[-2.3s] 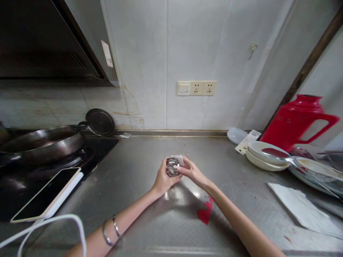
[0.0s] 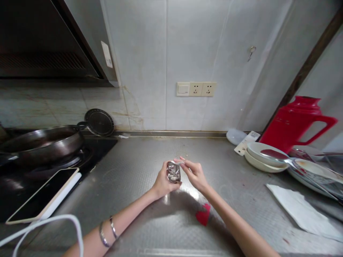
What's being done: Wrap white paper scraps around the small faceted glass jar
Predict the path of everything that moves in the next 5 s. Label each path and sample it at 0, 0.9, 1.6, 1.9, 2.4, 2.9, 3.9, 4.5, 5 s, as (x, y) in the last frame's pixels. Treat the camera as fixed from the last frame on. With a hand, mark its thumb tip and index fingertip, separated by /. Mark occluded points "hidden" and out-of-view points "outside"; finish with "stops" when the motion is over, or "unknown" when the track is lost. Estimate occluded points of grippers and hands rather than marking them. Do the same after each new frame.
small white paper scrap: (178, 163) (175, 167) (183, 155) (177, 163) (175, 164) (175, 165) (175, 166) (172, 166) (175, 173)
left hand: (181, 184)/(174, 164) (183, 190)/(179, 166) (179, 179)/(172, 163) (184, 187)/(178, 166) (181, 182)/(176, 167) (183, 182)/(180, 166) (181, 173)/(178, 167) (184, 182)/(177, 167) (182, 179)/(176, 166)
right hand: (181, 165)/(174, 163) (178, 166)/(172, 167) (186, 157)/(179, 157) (180, 163)/(173, 163) (182, 163)/(174, 162) (180, 167)/(172, 164) (180, 168)/(172, 165) (179, 168)/(171, 165) (178, 167)/(172, 172)

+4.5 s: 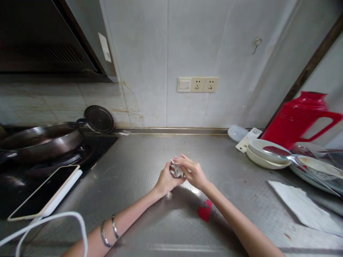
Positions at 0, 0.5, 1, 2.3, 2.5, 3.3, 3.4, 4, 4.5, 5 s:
small white paper scrap: (174, 163) (177, 170) (178, 155) (183, 152) (180, 157) (183, 157) (182, 154) (177, 164) (174, 163) (178, 165)
right hand: (181, 165)/(173, 162) (181, 165)/(174, 169) (178, 164)/(174, 155) (185, 155)/(182, 160) (182, 159)/(176, 161) (186, 157)/(179, 160) (186, 155)/(179, 158) (181, 164)/(173, 166) (179, 169)/(171, 165) (183, 162)/(175, 164)

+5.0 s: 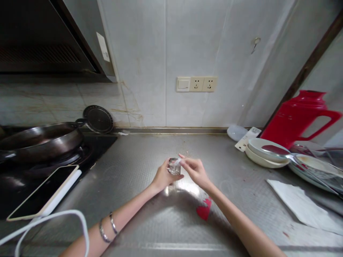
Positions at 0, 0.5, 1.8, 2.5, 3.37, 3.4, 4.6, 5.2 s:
small white paper scrap: (176, 164) (177, 160) (172, 171) (172, 166) (177, 155) (177, 155) (180, 154) (183, 151)
right hand: (181, 161)/(174, 163) (180, 162)/(173, 160) (176, 171)/(169, 173) (178, 169)/(170, 168) (175, 169)/(173, 157) (174, 169)/(173, 157) (183, 155)/(181, 160) (186, 153)/(182, 157)

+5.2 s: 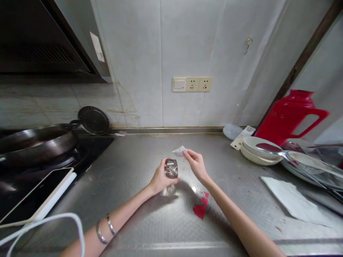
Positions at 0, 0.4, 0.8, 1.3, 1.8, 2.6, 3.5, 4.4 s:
small white paper scrap: (179, 151) (171, 164) (179, 150) (171, 163) (173, 159) (167, 164) (170, 159) (173, 156)
left hand: (180, 181)/(172, 161) (180, 183)/(176, 162) (179, 175)/(172, 163) (178, 174)/(174, 164) (181, 179)/(175, 166) (177, 177)/(174, 166) (178, 170)/(172, 163) (179, 174)/(175, 160)
right hand: (182, 153)/(178, 157) (174, 164)/(171, 171) (182, 154)/(176, 152) (175, 165)/(168, 163) (176, 159)/(171, 162) (176, 168)/(166, 166) (177, 163)/(170, 160) (173, 161)/(169, 157)

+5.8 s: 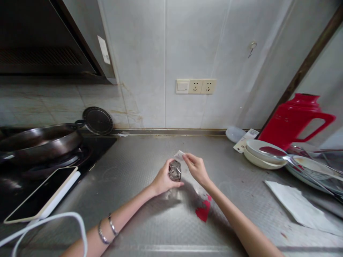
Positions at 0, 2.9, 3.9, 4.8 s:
small faceted glass jar: (175, 171) hidden (173, 168) (169, 164)

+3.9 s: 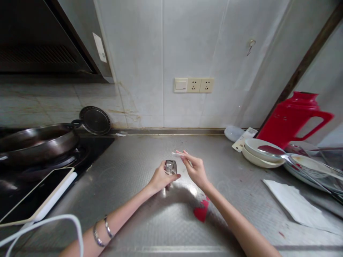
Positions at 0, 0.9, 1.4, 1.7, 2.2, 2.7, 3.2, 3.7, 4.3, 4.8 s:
small white paper scrap: (177, 154) (178, 154) (174, 156) (174, 155) (175, 157) (177, 153) (177, 159) (172, 163) (174, 158) (169, 166)
left hand: (180, 175)/(173, 166) (175, 170)/(169, 162) (177, 175)/(168, 156) (177, 179)/(165, 152) (177, 183)/(171, 156) (178, 180)/(171, 158) (175, 174)/(167, 156) (180, 185)/(176, 162) (181, 183)/(175, 161) (178, 177)/(171, 162)
right hand: (180, 160)/(174, 157) (182, 157)/(177, 159) (171, 171)/(169, 156) (170, 169)/(170, 157) (174, 160)/(170, 162) (181, 156)/(180, 163) (180, 160)/(177, 166) (176, 165)/(169, 166) (179, 160)/(172, 157) (174, 170)/(165, 169)

